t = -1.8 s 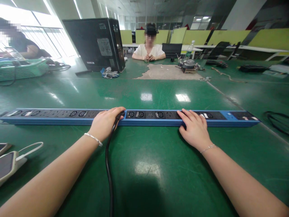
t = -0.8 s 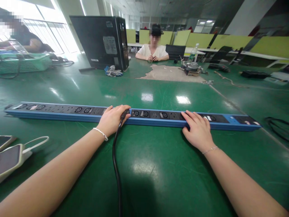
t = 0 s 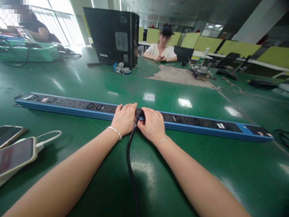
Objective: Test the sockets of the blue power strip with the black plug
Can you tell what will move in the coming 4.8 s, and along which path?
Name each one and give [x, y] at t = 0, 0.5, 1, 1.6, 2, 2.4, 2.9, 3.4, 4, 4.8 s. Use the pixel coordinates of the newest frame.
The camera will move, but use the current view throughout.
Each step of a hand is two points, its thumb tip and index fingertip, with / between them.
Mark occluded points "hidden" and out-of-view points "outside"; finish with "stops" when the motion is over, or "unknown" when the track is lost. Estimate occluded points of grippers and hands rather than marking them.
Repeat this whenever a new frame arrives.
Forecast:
black plug with cable: [139, 113] [139, 114] [156, 106] [173, 111] [171, 112] [171, 114] [171, 116] stops
left hand: [137, 119]/[137, 104] [137, 116]/[137, 110] [145, 122]/[138, 109] [145, 123]/[138, 110] [145, 123]/[138, 109] [145, 123]/[138, 110] [145, 123]/[138, 109] [145, 123]/[139, 109] [161, 126]/[156, 109] [163, 126]/[160, 110]
right hand: [138, 119]/[140, 109] [138, 116]/[137, 108] [154, 106]/[155, 102] [171, 109]/[167, 109] [168, 113]/[164, 110] [167, 112]/[164, 108] [168, 115]/[166, 109] [167, 117]/[166, 110] stops

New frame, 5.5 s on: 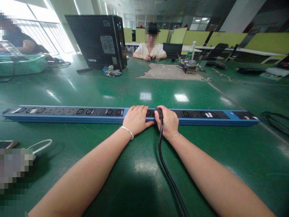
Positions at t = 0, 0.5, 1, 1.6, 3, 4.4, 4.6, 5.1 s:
black plug with cable: [160, 113] [173, 106] [200, 110] [198, 110] [198, 112] [207, 112] [213, 111] [219, 112]
right hand: [156, 111]/[157, 108] [176, 104]/[172, 102] [200, 107]/[195, 107] [197, 110]/[192, 108] [196, 114]/[193, 108] [208, 111]/[204, 107] [215, 111]/[210, 108] [220, 112]/[218, 109]

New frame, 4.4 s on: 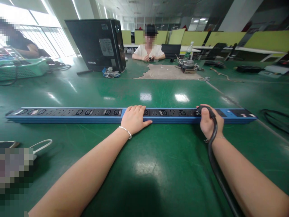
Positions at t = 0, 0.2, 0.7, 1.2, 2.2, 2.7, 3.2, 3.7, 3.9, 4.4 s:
black plug with cable: [203, 110] [209, 110] [215, 111] [218, 112] [226, 110] [233, 111] [231, 111] [225, 110] stops
right hand: [204, 109]/[200, 106] [210, 110]/[207, 106] [216, 110]/[214, 107] [218, 110]/[216, 108] [230, 109]/[223, 109] [237, 111]/[231, 113] [234, 111]/[228, 109] [224, 109]/[225, 106] [225, 109]/[225, 106] [222, 109]/[224, 105]

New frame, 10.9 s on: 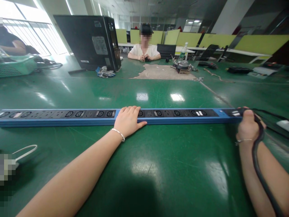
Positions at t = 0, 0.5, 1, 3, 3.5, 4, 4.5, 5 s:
black plug with cable: hidden [230, 111] [225, 112] hidden [216, 110] stops

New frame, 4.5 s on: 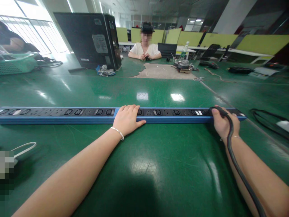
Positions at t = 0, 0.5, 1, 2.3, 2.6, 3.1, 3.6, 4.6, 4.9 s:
black plug with cable: [214, 111] [217, 112] [216, 111] [216, 112] [216, 111] [214, 111] [206, 110] [189, 109] [189, 110]
right hand: [215, 111]/[214, 107] [215, 112]/[215, 109] [216, 112]/[216, 108] [217, 112]/[216, 110] [217, 111]/[217, 109] [219, 109]/[217, 109] [208, 109]/[208, 108] [189, 108]/[189, 108] [188, 110]/[189, 109]

